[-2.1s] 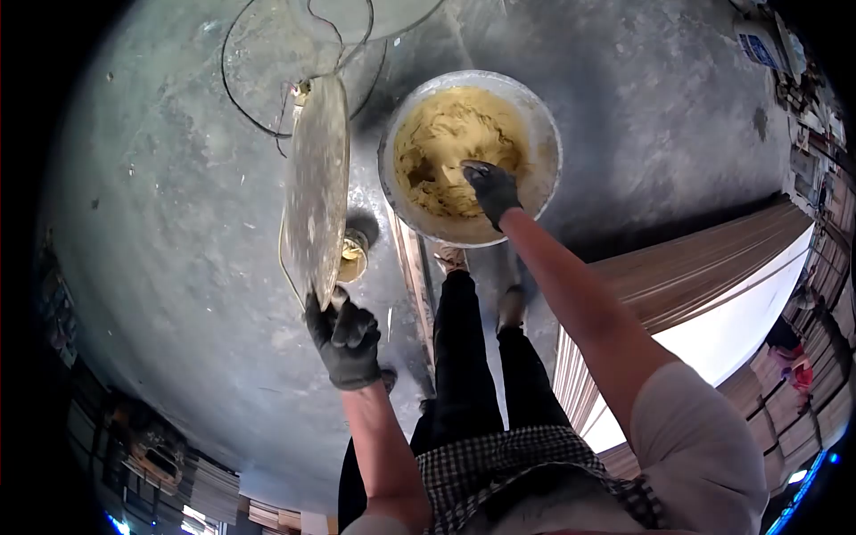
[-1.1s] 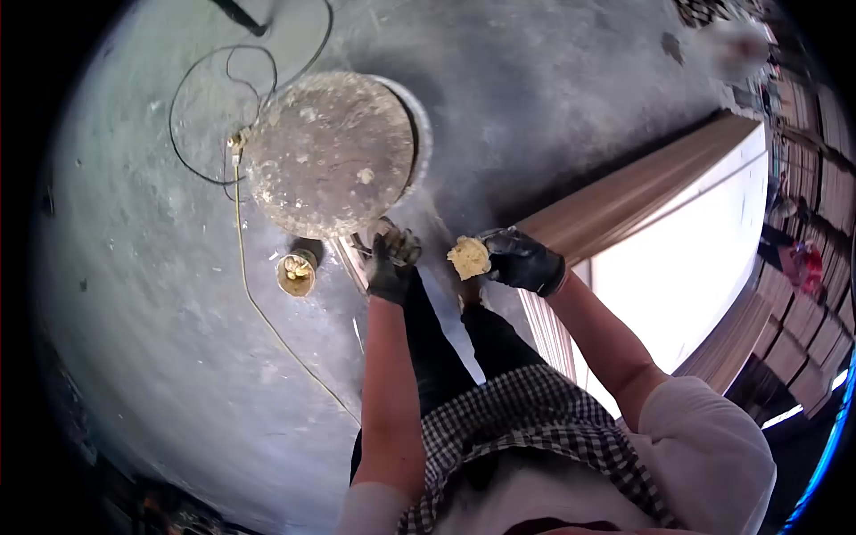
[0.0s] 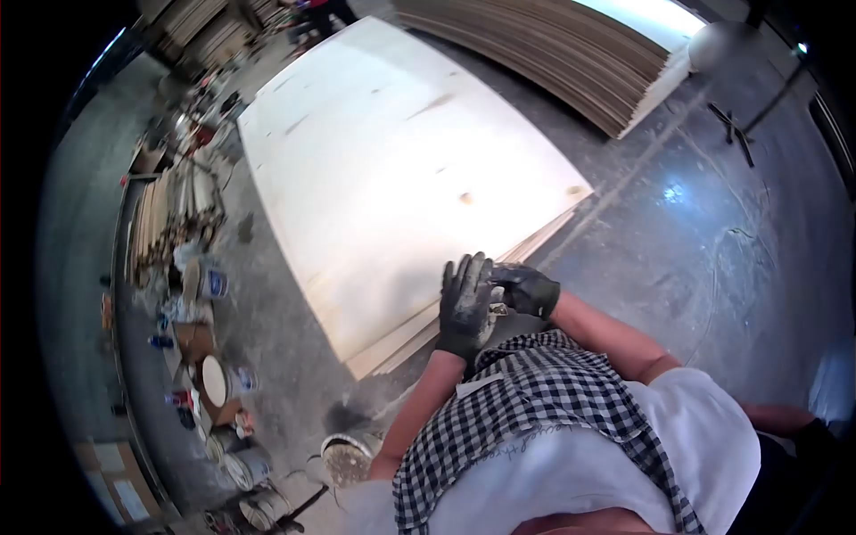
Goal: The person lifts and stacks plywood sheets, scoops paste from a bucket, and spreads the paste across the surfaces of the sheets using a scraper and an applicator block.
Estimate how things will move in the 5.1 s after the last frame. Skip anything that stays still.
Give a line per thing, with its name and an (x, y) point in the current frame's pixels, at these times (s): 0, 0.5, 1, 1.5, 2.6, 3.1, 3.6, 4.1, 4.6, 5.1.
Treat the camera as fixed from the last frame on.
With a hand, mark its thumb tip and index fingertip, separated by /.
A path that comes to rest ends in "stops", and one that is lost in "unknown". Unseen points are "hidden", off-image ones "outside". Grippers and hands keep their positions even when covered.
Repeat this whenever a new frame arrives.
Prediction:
yellow paste applicator block: hidden (662, 213) (638, 169) (617, 155) hidden hidden hidden hidden (540, 126) (575, 89)
thin metal scraper: (496, 309) hidden hidden hidden hidden hidden hidden hidden hidden (530, 62)
large pale plywood sheet: (388, 174) (388, 174) (448, 165) (453, 145) (428, 100) (462, 26) (482, 26) outside (488, 3) (572, 4)
left hand: (487, 295)/(488, 262) (546, 231)/(551, 240) (543, 243)/(547, 239) (539, 237)/(539, 231) (495, 228)/(494, 222) (472, 209)/(480, 207) (424, 188)/(430, 195) (553, 43)/(520, 62) (597, 20)/(597, 29) (529, 55)/(541, 68)
right hand: (496, 277)/(481, 276) (671, 214)/(661, 211) (646, 172)/(637, 172) (622, 148)/(618, 157) (601, 83)/(603, 84) (640, 67)/(642, 68) (609, 111)/(608, 116) (563, 154)/(558, 162) (549, 122)/(546, 131) (577, 133)/(573, 138)

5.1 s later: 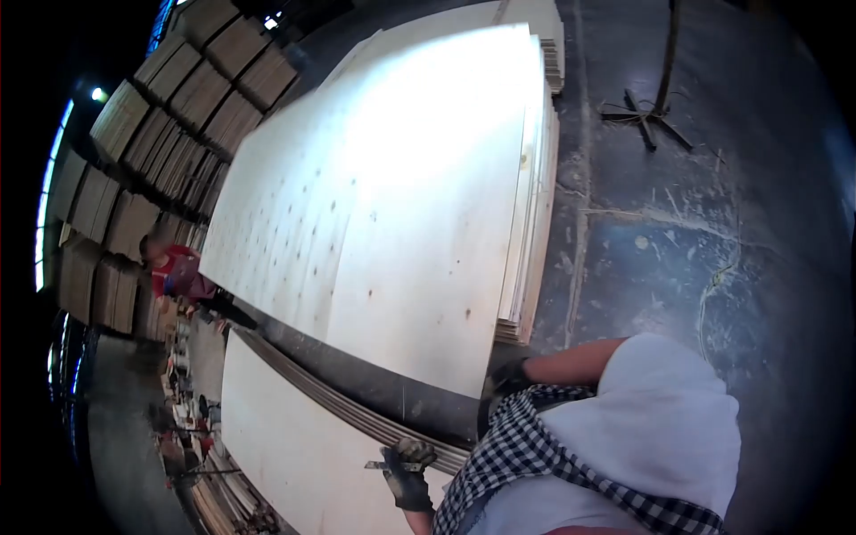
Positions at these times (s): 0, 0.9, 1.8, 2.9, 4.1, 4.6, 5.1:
yellow paste applicator block: (465, 322) (470, 172) (477, 173) (360, 490) outside outside outside
thin metal scraper: (391, 465) hidden (441, 352) hidden outside outside outside
large pale plywood sheet: (368, 207) (400, 110) (365, 191) (282, 412) (282, 412) hidden hidden
left hand: (382, 452)/(406, 448) (427, 358)/(439, 359) (443, 344)/(449, 349) (361, 499)/(361, 482) outside outside outside
right hand: (504, 369)/(505, 372) (486, 172)/(482, 169) (497, 171)/(491, 169) (375, 479)/(360, 482) outside outside outside

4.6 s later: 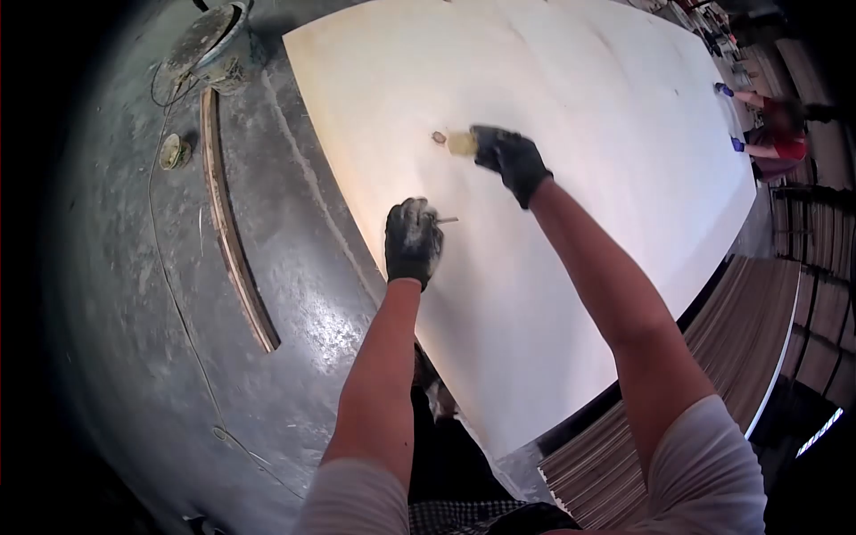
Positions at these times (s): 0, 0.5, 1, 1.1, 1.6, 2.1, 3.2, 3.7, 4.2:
yellow paste applicator block: (461, 143) (447, 193) (472, 39) (459, 6) (417, 0) outside outside (552, 75) (546, 65)
thin metal scraper: (445, 221) (449, 205) (415, 77) (440, 85) (435, 22) outside (484, 8) (461, 7) (440, 7)
left hand: (433, 225)/(433, 217) (433, 210)/(433, 199) (416, 84)/(416, 89) (433, 95)/(428, 103) (378, 6)/(377, 8) outside (473, 8)/(475, 6) outside outside
right hand: (493, 136)/(477, 132) (468, 183)/(457, 176) (493, 32)/(486, 36) (480, 2)/(474, 6) outside outside outside (536, 64)/(536, 67) (559, 67)/(547, 61)

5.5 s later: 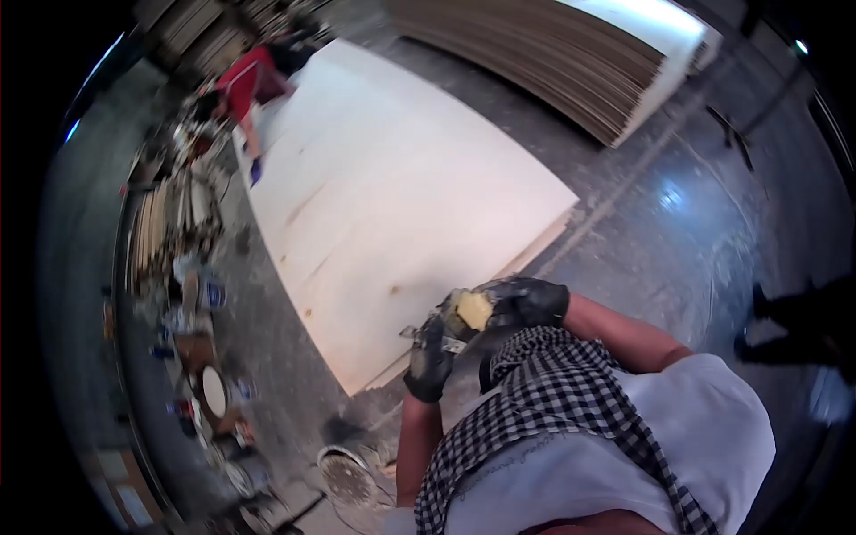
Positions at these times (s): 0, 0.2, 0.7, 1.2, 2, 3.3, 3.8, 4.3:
yellow paste applicator block: (472, 309) (529, 300) (539, 283) (404, 282) (286, 219) (335, 222) (359, 245) (423, 266)
thin metal scraper: (431, 338) (453, 330) (504, 308) (359, 404) (288, 262) hidden hidden (374, 307)
left hand: (439, 321)/(460, 299) (538, 345)/(538, 318) (507, 281)/(513, 264) (360, 409)/(365, 407) (284, 266)/(283, 266) (321, 233)/(321, 238) (365, 389)/(362, 400) (372, 292)/(393, 283)
right hand: (494, 298)/(473, 295) (538, 295)/(520, 294) (567, 277)/(552, 268) (415, 276)/(407, 275) (286, 214)/(287, 215) (338, 215)/(334, 218) (362, 244)/(357, 245) (431, 271)/(422, 255)

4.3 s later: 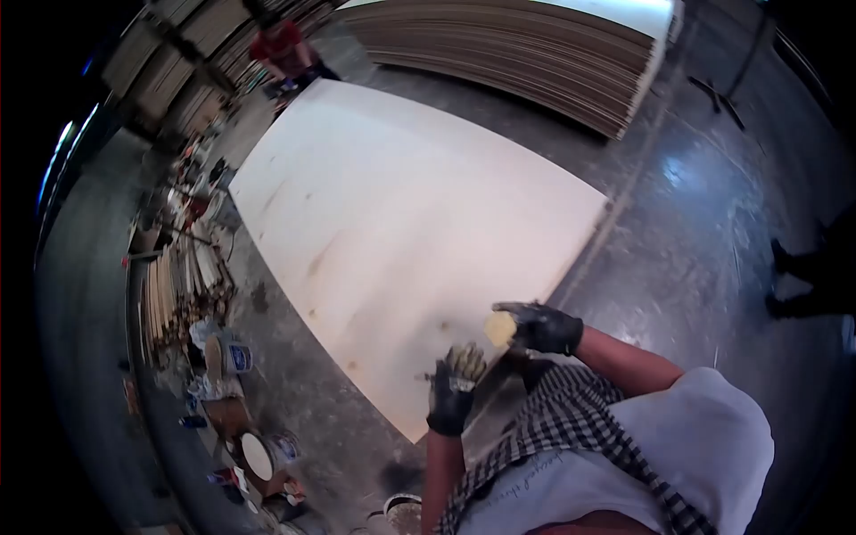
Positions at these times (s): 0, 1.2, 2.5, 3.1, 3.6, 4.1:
yellow paste applicator block: (500, 328) (688, 221) hidden hidden hidden hidden
large pale plywood sheet: (401, 221) (401, 221) (438, 136) (452, 69) (452, 54) outside
left hand: (440, 365)/(460, 348) (565, 312)/(577, 307) (599, 209)/(594, 188) (544, 207)/(543, 197) (602, 140)/(584, 146) outside
right hand: (512, 332)/(495, 315) (699, 214)/(690, 222) (639, 51)/(637, 62) (629, 29)/(632, 34) (623, 110)/(621, 115) (604, 103)/(601, 110)

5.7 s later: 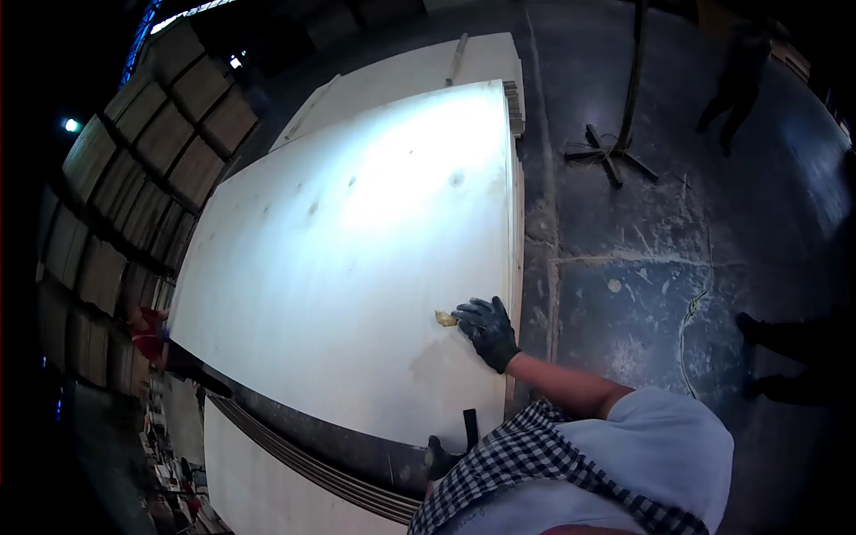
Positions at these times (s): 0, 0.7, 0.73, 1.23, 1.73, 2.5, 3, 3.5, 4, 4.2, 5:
yellow paste applicator block: (445, 318) (443, 295) (444, 295) (390, 460) outside outside outside outside outside outside outside
thin metal scraper: hidden (422, 426) (423, 429) outside outside outside outside outside outside outside hidden
large pale plywood sheet: (348, 254) (332, 276) (333, 279) (328, 264) (328, 264) (328, 264) (328, 264) hidden hidden hidden hidden
left hand: (428, 435)/(444, 444) (435, 413)/(447, 406) (435, 416)/(447, 409) outside/(366, 526) outside outside outside outside outside outside outside
right hand: (464, 324)/(459, 314) (462, 298)/(455, 291) (462, 298)/(456, 291) (401, 459)/(385, 452) outside outside outside outside outside outside outside

